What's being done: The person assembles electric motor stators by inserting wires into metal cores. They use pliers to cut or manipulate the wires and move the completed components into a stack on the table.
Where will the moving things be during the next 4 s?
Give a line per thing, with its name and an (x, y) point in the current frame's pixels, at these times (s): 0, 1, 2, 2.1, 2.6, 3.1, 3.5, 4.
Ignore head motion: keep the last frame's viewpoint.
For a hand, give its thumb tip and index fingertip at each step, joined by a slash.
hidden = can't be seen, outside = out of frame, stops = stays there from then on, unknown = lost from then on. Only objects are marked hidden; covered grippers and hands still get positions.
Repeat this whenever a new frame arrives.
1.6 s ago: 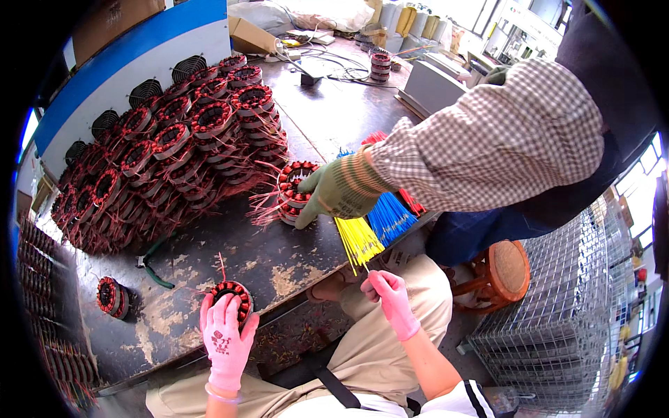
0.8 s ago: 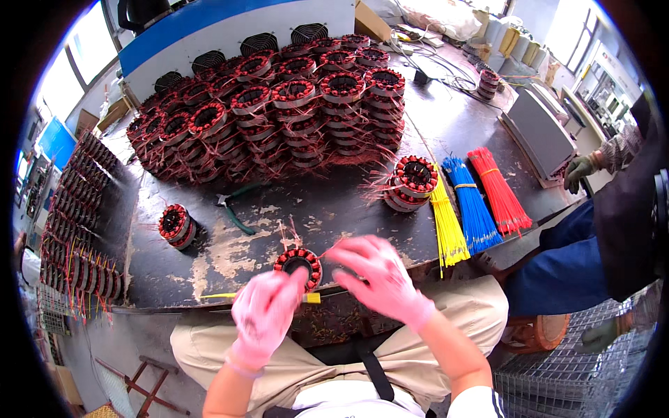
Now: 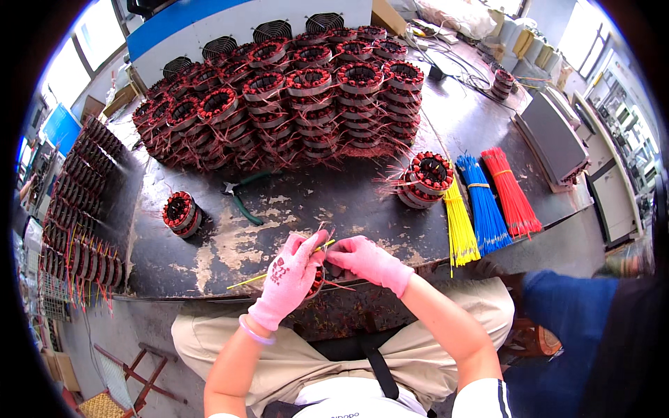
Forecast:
stator with red copper windings: (311, 279) hidden (301, 271) stops
left hand: (313, 259)/(321, 234) (329, 273)/(330, 261) (332, 272)/(332, 263) stops
right hand: (329, 258)/(332, 264) (349, 269)/(344, 257) (343, 270)/(346, 261) (344, 268)/(344, 274) (345, 264)/(347, 261) (350, 271)/(349, 274) (346, 265)/(347, 271) (349, 273)/(347, 278)

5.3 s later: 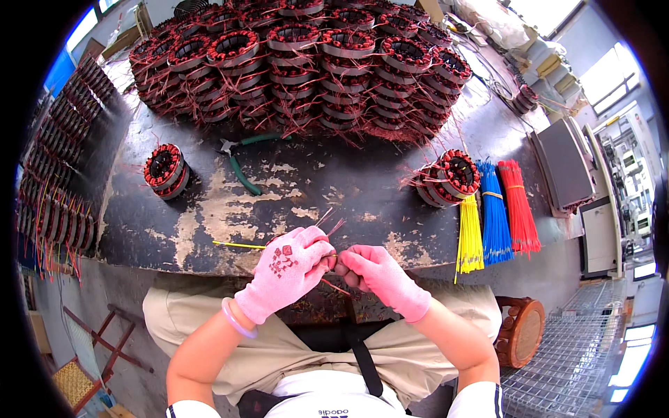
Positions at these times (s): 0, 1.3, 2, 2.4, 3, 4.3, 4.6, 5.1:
stator with red copper windings: hidden hidden (295, 267) (289, 263) (296, 259) (301, 269) (297, 262) (290, 250)
yellow lead wire: (261, 247) (253, 244) (286, 260) (284, 257) (288, 268) (266, 249) stops
blue lead wire: hidden hidden hidden (482, 218) (508, 247) (273, 250) (255, 252) (258, 258)
left hand: (323, 263)/(328, 256) (329, 258)/(330, 247) (300, 243)/(302, 227) (293, 240)/(297, 223) (305, 248)/(303, 212) (320, 249)/(322, 238) (324, 252)/(325, 242) (330, 257)/(330, 246)
right hand: (341, 260)/(337, 270) (360, 256)/(341, 244) (475, 267)/(466, 281) (486, 249)/(484, 263) (507, 285)/(500, 296) (348, 253)/(349, 244) (346, 247)/(342, 238) (345, 246)/(342, 238)

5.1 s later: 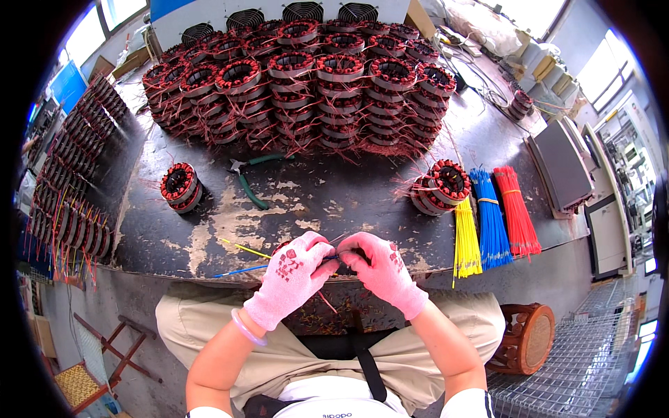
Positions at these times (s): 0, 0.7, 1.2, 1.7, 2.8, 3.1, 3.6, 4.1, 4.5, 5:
left hand: (331, 265)/(331, 255) (333, 268)/(332, 259) (335, 270)/(335, 260) (333, 270)/(335, 260) (333, 272)/(336, 263) (337, 278)/(339, 270) (328, 271)/(330, 264) stops
right hand: (344, 255)/(341, 248) (348, 266)/(345, 253) (346, 269)/(348, 257) (351, 268)/(351, 254) (351, 270)/(350, 254) (354, 275)/(354, 280) (352, 276)/(352, 260) (354, 273)/(360, 255) (351, 275)/(354, 266) (350, 271)/(336, 261)

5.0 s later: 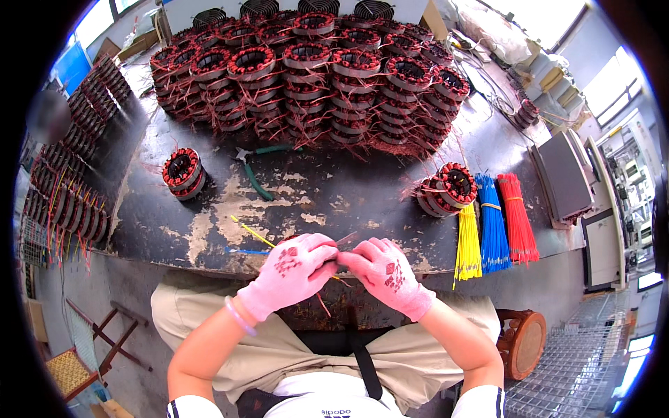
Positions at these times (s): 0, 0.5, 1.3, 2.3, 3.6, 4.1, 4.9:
stator with red copper windings: (296, 254) (306, 266) (296, 261) (336, 269) hidden hidden hidden
red lead wire: hidden hidden (515, 231) (301, 272) (265, 259) (272, 258) (272, 259)
left hand: (332, 268)/(334, 257) (314, 251)/(325, 234) (296, 247)/(307, 233) (343, 276)/(366, 273) (331, 257)/(332, 247) (336, 262)/(334, 252) (335, 264)/(337, 255)
right hand: (353, 268)/(339, 257) (369, 269)/(368, 248) (525, 268)/(514, 277) (406, 293)/(400, 287) (348, 248)/(345, 241) (351, 250)/(353, 234) (351, 260)/(349, 247)

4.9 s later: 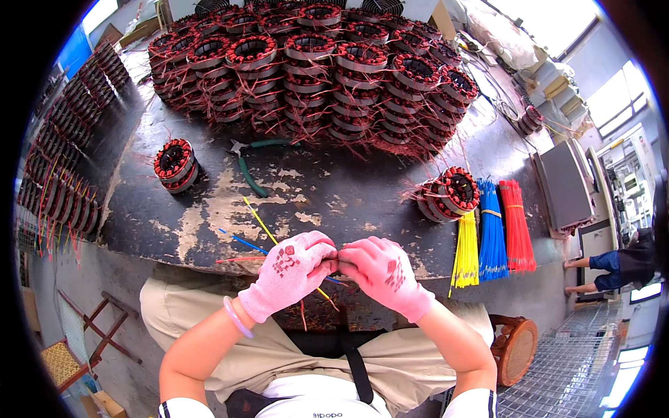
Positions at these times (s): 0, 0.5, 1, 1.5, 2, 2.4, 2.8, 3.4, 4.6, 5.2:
yellow lead wire: (275, 240) (275, 240) (275, 240) (275, 240) (275, 240) (275, 240) (275, 240) (275, 240) (272, 264) (251, 249)
blue lead wire: (266, 252) (266, 252) (266, 252) (266, 252) (266, 252) (266, 252) (266, 252) (266, 252) (298, 257) (282, 230)
red lead wire: (263, 259) (263, 259) (263, 258) (263, 258) (261, 257) (261, 259) (261, 259) (262, 258) (280, 256) (275, 242)
green-handled cutting pliers: (249, 158) (249, 158) (249, 158) (249, 158) (249, 158) (249, 158) (249, 158) (249, 158) (249, 158) (264, 151)
left hand: (329, 266)/(331, 258) (328, 266)/(330, 259) (327, 267)/(331, 260) (329, 270)/(332, 261) (322, 266)/(326, 261) (323, 269)/(328, 263) (324, 271)/(328, 264) (327, 271)/(328, 264) (284, 296)/(287, 240) (278, 280)/(273, 226)
right hand: (345, 263)/(343, 250) (344, 264)/(344, 249) (340, 266)/(341, 262) (342, 271)/(341, 273) (346, 272)/(353, 258) (346, 267)/(356, 258) (342, 275)/(339, 277) (352, 273)/(352, 263) (282, 204)/(289, 172) (269, 169)/(291, 145)

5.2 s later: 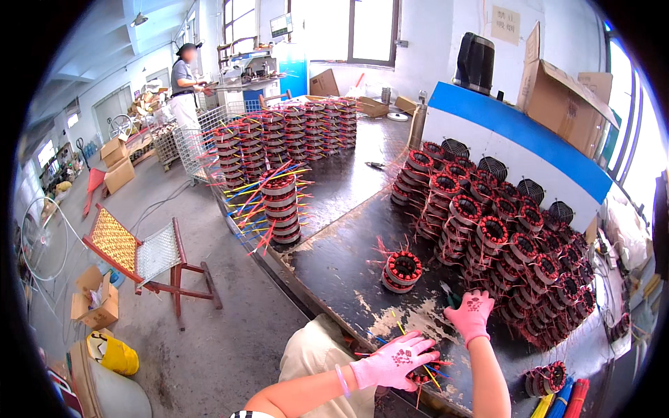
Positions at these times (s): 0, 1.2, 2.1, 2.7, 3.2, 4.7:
stator with red copper windings: (420, 368) (437, 364) (434, 362) (434, 363) (433, 362) (430, 357)
yellow lead wire: (420, 358) (437, 361) (434, 357) (432, 356) (428, 356) (422, 354)
blue lead wire: (414, 353) (440, 364) (439, 361) (437, 361) (439, 358) (438, 349)
green-handled cutting pliers: (452, 297) (464, 410) (468, 405) (470, 399) (466, 403) (464, 398)
left hand: (412, 387)/(438, 352) (414, 382)/(451, 353) (415, 379)/(443, 344) (416, 381)/(444, 346) (422, 383)/(442, 343) (432, 376)/(429, 337)
right hand: (446, 310)/(466, 301) (459, 416)/(440, 414) (466, 409)/(445, 409) (467, 402)/(450, 404) (463, 407)/(443, 410) (464, 396)/(445, 402)

